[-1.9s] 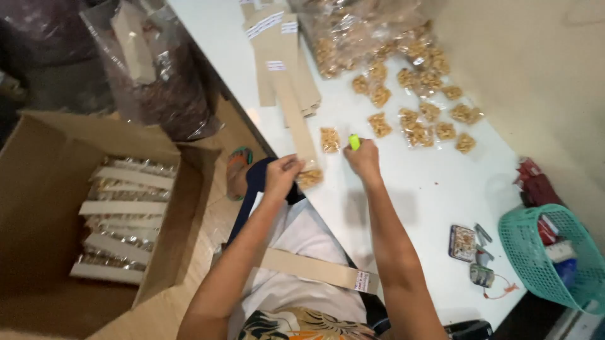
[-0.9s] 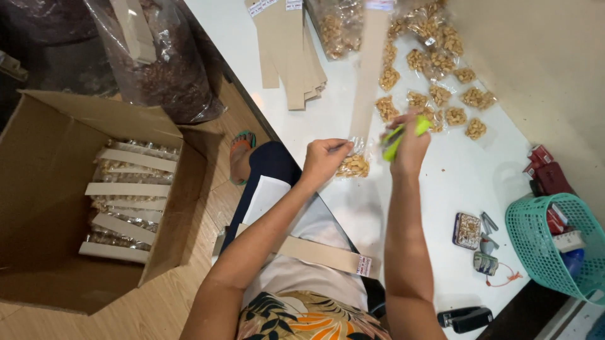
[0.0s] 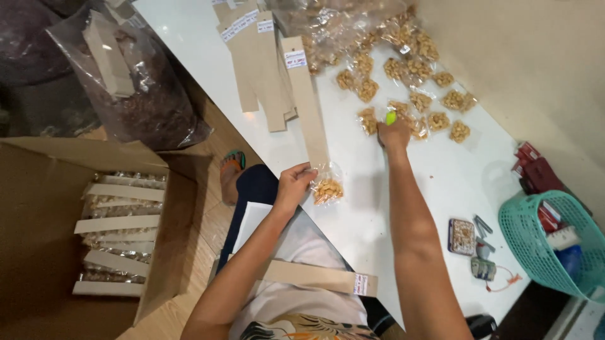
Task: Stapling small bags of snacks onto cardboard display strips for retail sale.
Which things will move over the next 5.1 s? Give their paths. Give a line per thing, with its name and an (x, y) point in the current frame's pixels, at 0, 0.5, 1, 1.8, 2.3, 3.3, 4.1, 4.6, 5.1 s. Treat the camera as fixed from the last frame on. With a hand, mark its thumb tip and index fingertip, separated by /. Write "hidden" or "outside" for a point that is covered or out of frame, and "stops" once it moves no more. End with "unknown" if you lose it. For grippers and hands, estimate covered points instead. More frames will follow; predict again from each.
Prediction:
lime green stapler: (390, 119) (365, 151) (379, 149) (426, 124) (405, 159) (379, 183) (361, 156) (375, 156) (377, 137)
labelled cardboard strip: (308, 111) (325, 112) (351, 106) (325, 131) (320, 134) (323, 136) (334, 130) (371, 130) (344, 139)
small clear snack bag: (328, 196) (332, 193) (332, 193) (335, 204) (336, 208) (336, 211) (337, 213) (338, 212) (342, 216)
small clear snack bag: (327, 188) (332, 188) (334, 188) (335, 195) (335, 199) (336, 202) (337, 205) (340, 205) (343, 209)
small clear snack bag: (368, 121) (339, 176) (339, 177) (336, 183) (333, 186) (334, 190) (338, 196) (344, 198) (345, 200)
small clear snack bag: (419, 130) (419, 130) (419, 130) (415, 134) (366, 156) (364, 175) (338, 183) (349, 189) (345, 189)
left hand: (315, 172)/(314, 165) (322, 164)/(325, 157) (335, 161)/(335, 159) (325, 169)/(324, 166) (322, 165)/(322, 162) (321, 169)/(321, 166) (330, 168)/(331, 164) (346, 174)/(346, 171) (335, 171)/(337, 171)
right hand: (376, 125)/(393, 122) (345, 159)/(349, 153) (389, 123)/(372, 139) (414, 121)/(434, 121) (387, 158)/(393, 164) (366, 188)/(375, 177) (341, 166)/(347, 154) (382, 121)/(372, 131) (359, 125)/(368, 135)

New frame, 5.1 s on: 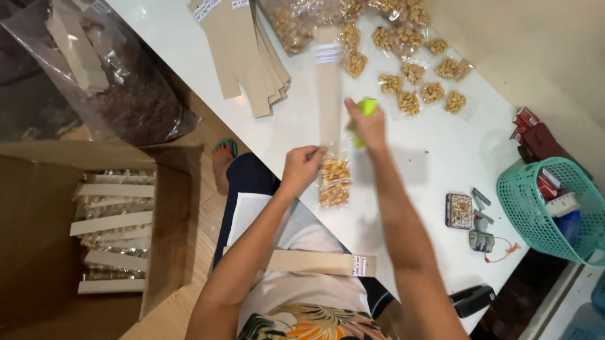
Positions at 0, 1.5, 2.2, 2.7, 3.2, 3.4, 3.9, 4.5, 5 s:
lime green stapler: (365, 113) (349, 120) (385, 129) (355, 126) (349, 118) (350, 116) (331, 48) (330, 56) (404, 124)
labelled cardboard strip: (330, 118) (337, 116) (317, 132) (323, 130) (333, 129) (336, 129) (317, 143) (315, 145) (312, 151)
small clear snack bag: (334, 198) (335, 200) (341, 207) (342, 208) (342, 209) (343, 210) (346, 210) (346, 209) (347, 218)
small clear snack bag: (334, 191) (335, 193) (339, 198) (340, 199) (341, 201) (342, 201) (342, 201) (342, 200) (343, 209)
small clear snack bag: (335, 181) (334, 182) (336, 186) (337, 187) (339, 189) (340, 190) (338, 189) (337, 189) (337, 198)
small clear snack bag: (335, 170) (334, 173) (332, 174) (333, 176) (338, 178) (339, 180) (333, 178) (333, 179) (333, 188)
small clear snack bag: (389, 84) (336, 159) (329, 162) (331, 165) (338, 168) (339, 170) (330, 172) (331, 176) (327, 179)
small clear snack bag: (408, 103) (408, 103) (368, 114) (326, 155) (335, 161) (335, 163) (319, 133) (314, 133) (321, 160)
left hand: (323, 152)/(326, 151) (327, 147)/(332, 146) (314, 141)/(316, 137) (319, 136)/(322, 139) (325, 145)/(329, 144) (330, 145)/(335, 144) (310, 146)/(304, 161) (309, 147)/(309, 144) (305, 154)/(303, 151)
right hand: (345, 101)/(355, 112) (350, 85)/(344, 105) (380, 132)/(384, 123) (337, 137)/(338, 123) (356, 83)/(344, 104) (353, 86)/(347, 106) (325, 52)/(331, 26) (331, 67)/(320, 40) (396, 127)/(400, 106)

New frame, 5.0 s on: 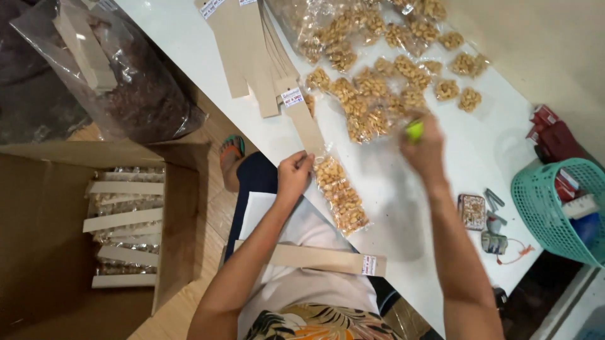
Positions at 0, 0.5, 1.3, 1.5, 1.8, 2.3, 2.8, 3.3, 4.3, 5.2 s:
lime green stapler: (414, 130) (389, 142) (371, 131) (374, 131) (390, 155) (393, 155) (377, 145) (372, 135) (393, 150) (375, 131)
labelled cardboard strip: (319, 155) (332, 147) (351, 151) (354, 153) (339, 168) (348, 169) (347, 173) (353, 176) (351, 183) (356, 189)
small clear snack bag: (354, 223) (351, 227) (351, 233) (354, 235) (357, 248) (358, 249) (358, 252) (359, 253) (363, 260) (364, 261)
small clear snack bag: (350, 213) (348, 217) (350, 225) (353, 227) (356, 238) (357, 240) (356, 242) (358, 244) (361, 250) (363, 252)
small clear snack bag: (344, 203) (346, 207) (350, 214) (353, 216) (353, 226) (355, 229) (354, 230) (357, 232) (359, 238) (360, 241)
small clear snack bag: (339, 193) (343, 195) (350, 203) (353, 205) (350, 214) (354, 217) (352, 218) (355, 221) (357, 227) (358, 229)
small clear snack bag: (334, 181) (340, 184) (350, 192) (354, 193) (348, 202) (352, 206) (350, 207) (354, 209) (354, 214) (356, 218)
small clear snack bag: (328, 170) (337, 175) (351, 181) (355, 183) (346, 190) (350, 195) (349, 196) (353, 199) (352, 203) (355, 207)
small clear snack bag: hidden (348, 165) (354, 169) (355, 171) (343, 178) (348, 186) (349, 184) (353, 189) (351, 192) (355, 197)
small clear snack bag: hidden (417, 158) (417, 158) (417, 158) (415, 148) (357, 179) (348, 172) (355, 176) (350, 183) (355, 187)
left hand: (312, 158)/(309, 154) (321, 152)/(324, 145) (345, 157)/(346, 154) (349, 159)/(351, 155) (334, 162)/(335, 161) (334, 161)/(339, 151) (342, 155)/(341, 155) (348, 162)/(351, 159) (344, 153)/(343, 145) (352, 160)/(353, 158)
right hand: (406, 133)/(410, 112) (361, 146)/(367, 135) (379, 92)/(366, 108) (374, 91)/(369, 109) (386, 167)/(398, 150) (367, 164)/(374, 148) (351, 152)/(360, 138) (381, 100)/(370, 118) (366, 159)/(370, 149) (383, 97)/(375, 112)

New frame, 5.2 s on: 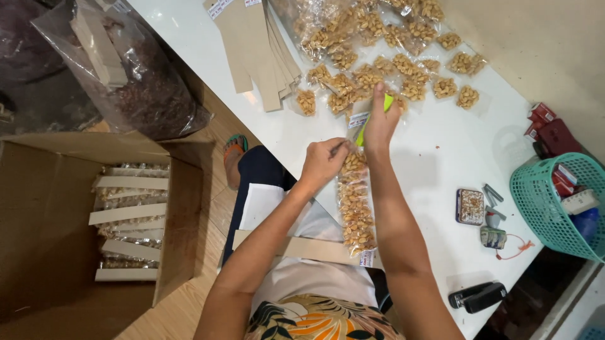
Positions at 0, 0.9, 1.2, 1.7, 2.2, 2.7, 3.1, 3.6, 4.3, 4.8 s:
lime green stapler: (372, 119) (389, 129) (373, 129) (374, 119) (403, 138) (409, 184) (395, 185) (295, 119) (341, 138) (358, 139)
labelled cardboard strip: (354, 176) (351, 183) (349, 183) (356, 186) (350, 184) (96, 257) (121, 270) stops
labelled cardboard strip: (310, 249) (310, 249) (310, 249) (310, 249) (310, 249) (310, 249) (322, 250) (302, 259) (301, 58) (322, 62)
small clear snack bag: (360, 246) (368, 254) (366, 251) (364, 253) (343, 256) hidden hidden hidden hidden hidden
small clear snack bag: hidden (362, 151) (346, 151) (357, 156) (341, 178) hidden hidden hidden hidden hidden
small clear snack bag: (305, 102) (305, 102) (305, 102) (305, 102) (305, 102) (305, 102) (305, 102) (304, 97) (317, 159) (331, 162)
left hand: (350, 146)/(351, 145) (335, 137)/(339, 132) (336, 136)/(337, 135) (350, 146)/(351, 141) (326, 162)/(335, 161) (69, 287)/(77, 286) (274, 248)/(263, 227) (249, 265)/(248, 271) (299, 125)/(297, 122) (315, 146)/(312, 141)
right hand: (379, 85)/(372, 101) (365, 139)/(375, 132) (349, 136)/(359, 130) (384, 83)/(367, 102) (419, 112)/(413, 110) (414, 156)/(405, 168) (381, 171)/(385, 175) (284, 129)/(295, 105) (312, 145)/(321, 138) (329, 142)/(341, 135)

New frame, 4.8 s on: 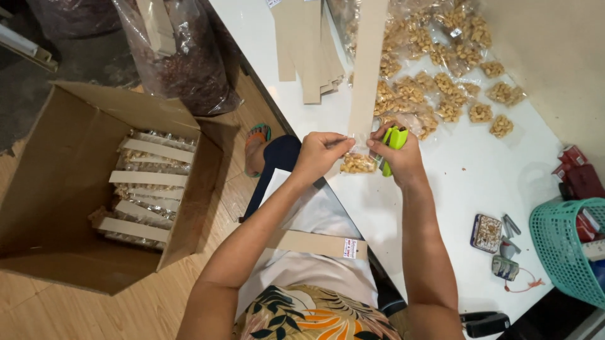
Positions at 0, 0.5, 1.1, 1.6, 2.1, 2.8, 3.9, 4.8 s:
lime green stapler: (393, 143) (408, 132) (432, 128) (416, 138) (426, 136) (426, 128) (415, 139) (451, 128)
labelled cardboard strip: (368, 66) (418, 73) (339, 85) (370, 75) (397, 71) (390, 88) (379, 94) (359, 117)
small clear snack bag: (358, 162) (377, 160) (346, 163) (364, 165) (372, 165) (370, 179) (363, 184) (365, 196)
small clear snack bag: hidden hidden (419, 126) (382, 162) (377, 158) (376, 172) (368, 177) (368, 186)
left hand: (352, 142)/(348, 137) (378, 150)/(380, 147) (348, 149)/(343, 139) (359, 141)/(361, 135) (376, 140)/(376, 138) (372, 155)/(370, 149) (371, 149)/(370, 148) (362, 159)/(362, 157)
right hand: (365, 141)/(377, 137) (433, 99)/(413, 107) (415, 124)/(422, 130) (390, 140)/(397, 134) (414, 123)/(413, 131) (409, 114)/(416, 118) (397, 131)/(407, 134) (445, 138)/(459, 128)

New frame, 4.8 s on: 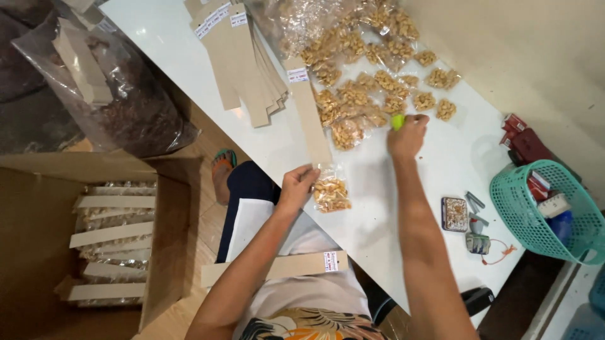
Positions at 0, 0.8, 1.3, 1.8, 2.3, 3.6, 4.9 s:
lime green stapler: (398, 122) (355, 144) (365, 140) (362, 118) (377, 120) (368, 136) (357, 146)
labelled cardboard strip: (311, 127) (323, 114) (360, 111) (318, 127) (312, 131) (339, 123) (326, 140)
small clear snack bag: (334, 203) (331, 200) (331, 199) (332, 207) (331, 204) (329, 207) (336, 220)
small clear snack bag: (332, 195) (331, 191) (335, 191) (331, 197) (329, 194) (330, 199) (335, 210)
small clear snack bag: (329, 186) (330, 182) (339, 184) (330, 186) (327, 183) (332, 189) (333, 198)
small clear snack bag: (395, 107) (331, 170) (344, 174) (328, 175) (324, 172) (334, 180) (332, 188)
small clear snack bag: hidden hidden hidden hidden (372, 108) (334, 170) (332, 179)
small clear snack bag: hidden hidden hidden hidden hidden (392, 132) (331, 168)
left hand: (320, 171)/(320, 168) (323, 153)/(323, 153) (336, 163)/(340, 161) (317, 159)/(319, 160) (313, 153)/(311, 151) (327, 157)/(327, 156) (322, 151)/(324, 151)
right hand: (395, 131)/(405, 120) (334, 151)/(340, 144) (370, 108)/(358, 117) (341, 111)/(349, 118) (381, 126)/(380, 112) (378, 106)/(367, 118) (337, 152)/(341, 147)

